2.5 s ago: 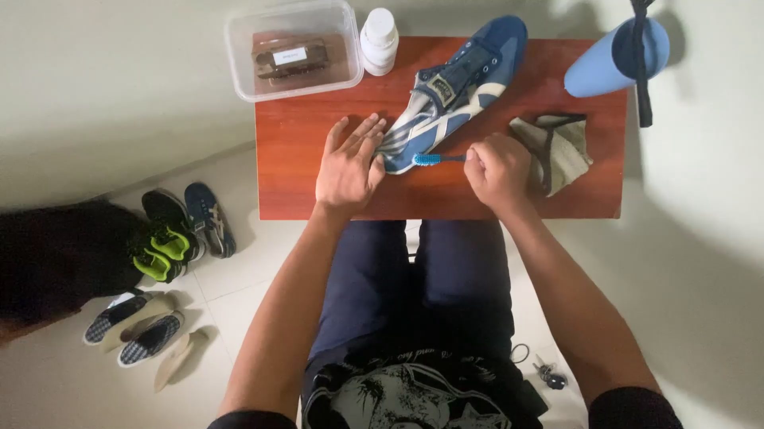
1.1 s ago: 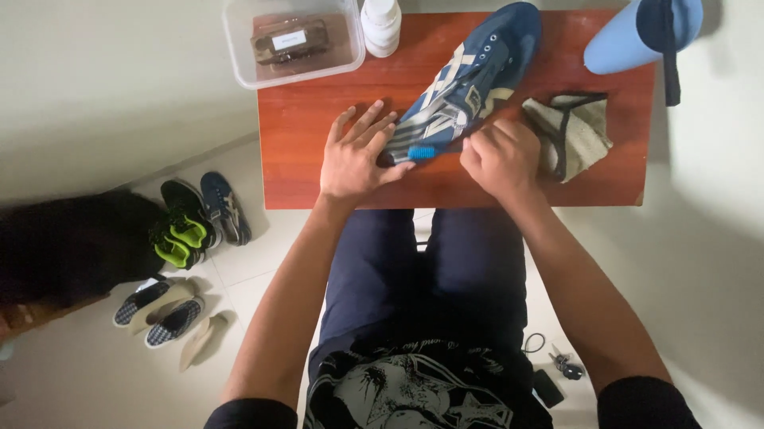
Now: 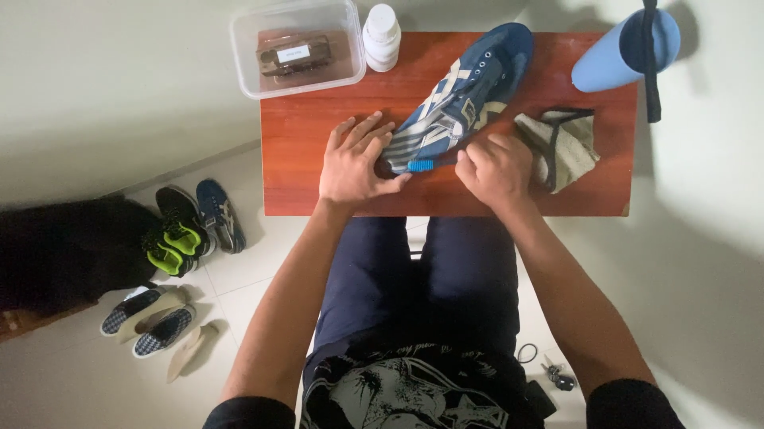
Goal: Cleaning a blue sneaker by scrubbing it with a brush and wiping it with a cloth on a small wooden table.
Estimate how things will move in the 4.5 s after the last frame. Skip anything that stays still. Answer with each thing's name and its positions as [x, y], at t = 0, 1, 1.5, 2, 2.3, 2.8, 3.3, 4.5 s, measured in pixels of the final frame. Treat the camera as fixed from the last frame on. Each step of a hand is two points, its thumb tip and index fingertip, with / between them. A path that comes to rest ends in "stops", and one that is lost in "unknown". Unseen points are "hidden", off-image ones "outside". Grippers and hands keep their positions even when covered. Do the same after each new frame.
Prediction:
blue toothbrush: [441, 162] [445, 141] [434, 164] [436, 163] [435, 151] [428, 149] [445, 150] [437, 168]
left hand: [414, 172]/[392, 136] [412, 175]/[390, 137] [414, 174]/[390, 136] [412, 175]/[391, 136] [412, 173]/[390, 137] [409, 165]/[390, 137] [408, 164]/[389, 136] [398, 159]/[398, 135]
right hand: [459, 152]/[477, 167] [459, 138]/[475, 148] [444, 158]/[460, 161] [447, 159]/[461, 158] [448, 150]/[461, 147] [445, 155]/[454, 149] [463, 158]/[472, 151] [452, 179]/[455, 171]

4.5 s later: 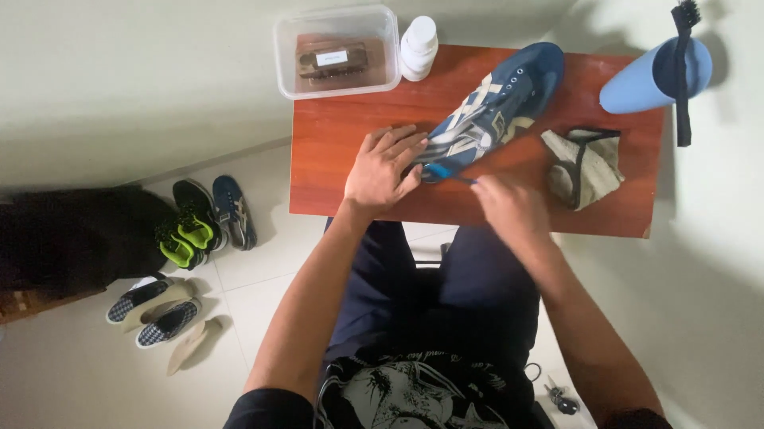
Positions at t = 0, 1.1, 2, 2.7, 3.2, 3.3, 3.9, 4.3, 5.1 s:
blue toothbrush: [460, 178] [464, 177] [466, 192] [468, 177] [479, 160] [471, 166] [486, 156] [485, 157] [466, 176]
left hand: [425, 166]/[426, 143] [422, 164]/[424, 146] [431, 171]/[425, 144] [435, 164]/[427, 138] [432, 164]/[425, 136] [432, 162]/[425, 136] [430, 167]/[424, 135] [435, 179]/[423, 136] [430, 183]/[423, 135]
right hand: [474, 190]/[477, 182] [482, 174]/[486, 171] [481, 224]/[478, 194] [487, 191]/[483, 179] [499, 166]/[501, 164] [492, 170]/[493, 169] [505, 165]/[504, 166] [506, 164]/[506, 164] [482, 175]/[488, 176]

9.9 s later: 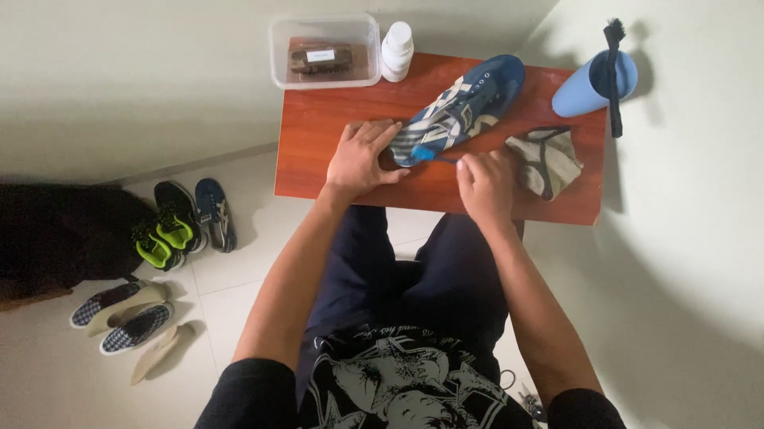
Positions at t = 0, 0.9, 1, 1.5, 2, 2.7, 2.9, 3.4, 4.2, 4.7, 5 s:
blue toothbrush: [443, 158] [439, 155] [448, 150] [438, 158] [452, 142] [457, 139] [439, 150] [456, 140] [457, 143] [446, 149] [457, 141]
left hand: [408, 172]/[400, 125] [402, 154]/[397, 124] [395, 146]/[396, 125] [393, 144]/[398, 126] [402, 156]/[394, 122] [403, 161]/[393, 123] [403, 161]/[393, 123] [400, 150]/[391, 123] stops
right hand: [461, 160]/[462, 162] [455, 161]/[460, 159] [463, 154]/[468, 154] [455, 162]/[459, 162] [467, 149]/[469, 149] [470, 148]/[472, 150] [452, 155]/[457, 155] [472, 149]/[473, 150] [473, 149]/[474, 153] [463, 151]/[466, 154] [475, 147]/[476, 151]

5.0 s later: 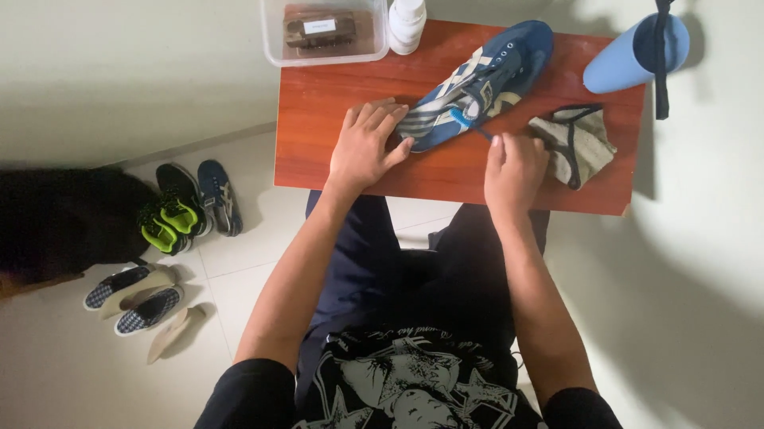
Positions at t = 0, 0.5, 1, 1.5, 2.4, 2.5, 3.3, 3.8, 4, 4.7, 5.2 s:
blue toothbrush: [477, 129] [466, 138] [481, 129] [467, 138] [464, 139] [479, 130] [462, 138] [467, 139] [478, 138] [486, 131] [458, 141]
right hand: [498, 136]/[498, 139] [484, 140]/[487, 144] [502, 138]/[502, 142] [486, 141]/[488, 143] [482, 141]/[485, 148] [499, 138]/[500, 141] [481, 145]/[481, 147] [488, 142]/[487, 150] [498, 144]/[497, 153] [506, 140]/[507, 144] [471, 144]/[479, 144]

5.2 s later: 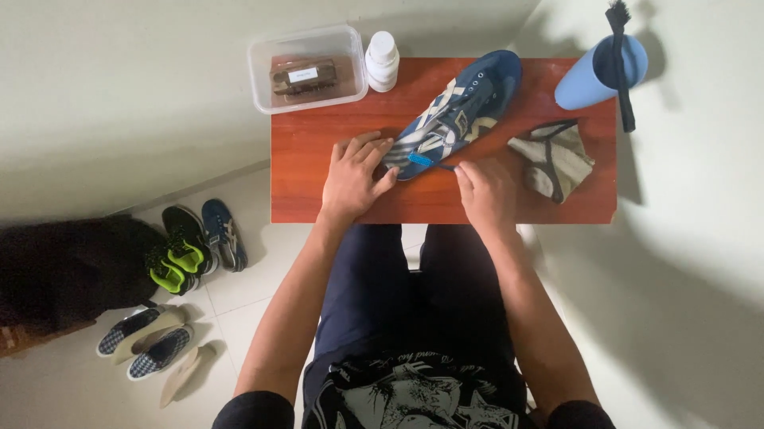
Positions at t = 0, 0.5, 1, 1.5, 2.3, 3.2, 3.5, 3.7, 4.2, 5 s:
blue toothbrush: [441, 166] [466, 158] [464, 158] [457, 160] [445, 170] [467, 159] [450, 164] [463, 164] [460, 163] [441, 174]
right hand: [453, 168]/[461, 167] [482, 166]/[487, 166] [481, 167]/[485, 168] [469, 169]/[476, 169] [457, 177]/[467, 177] [482, 167]/[489, 170] [460, 173]/[471, 177] [476, 172]/[487, 176] [475, 170]/[484, 180] [453, 178]/[465, 181]

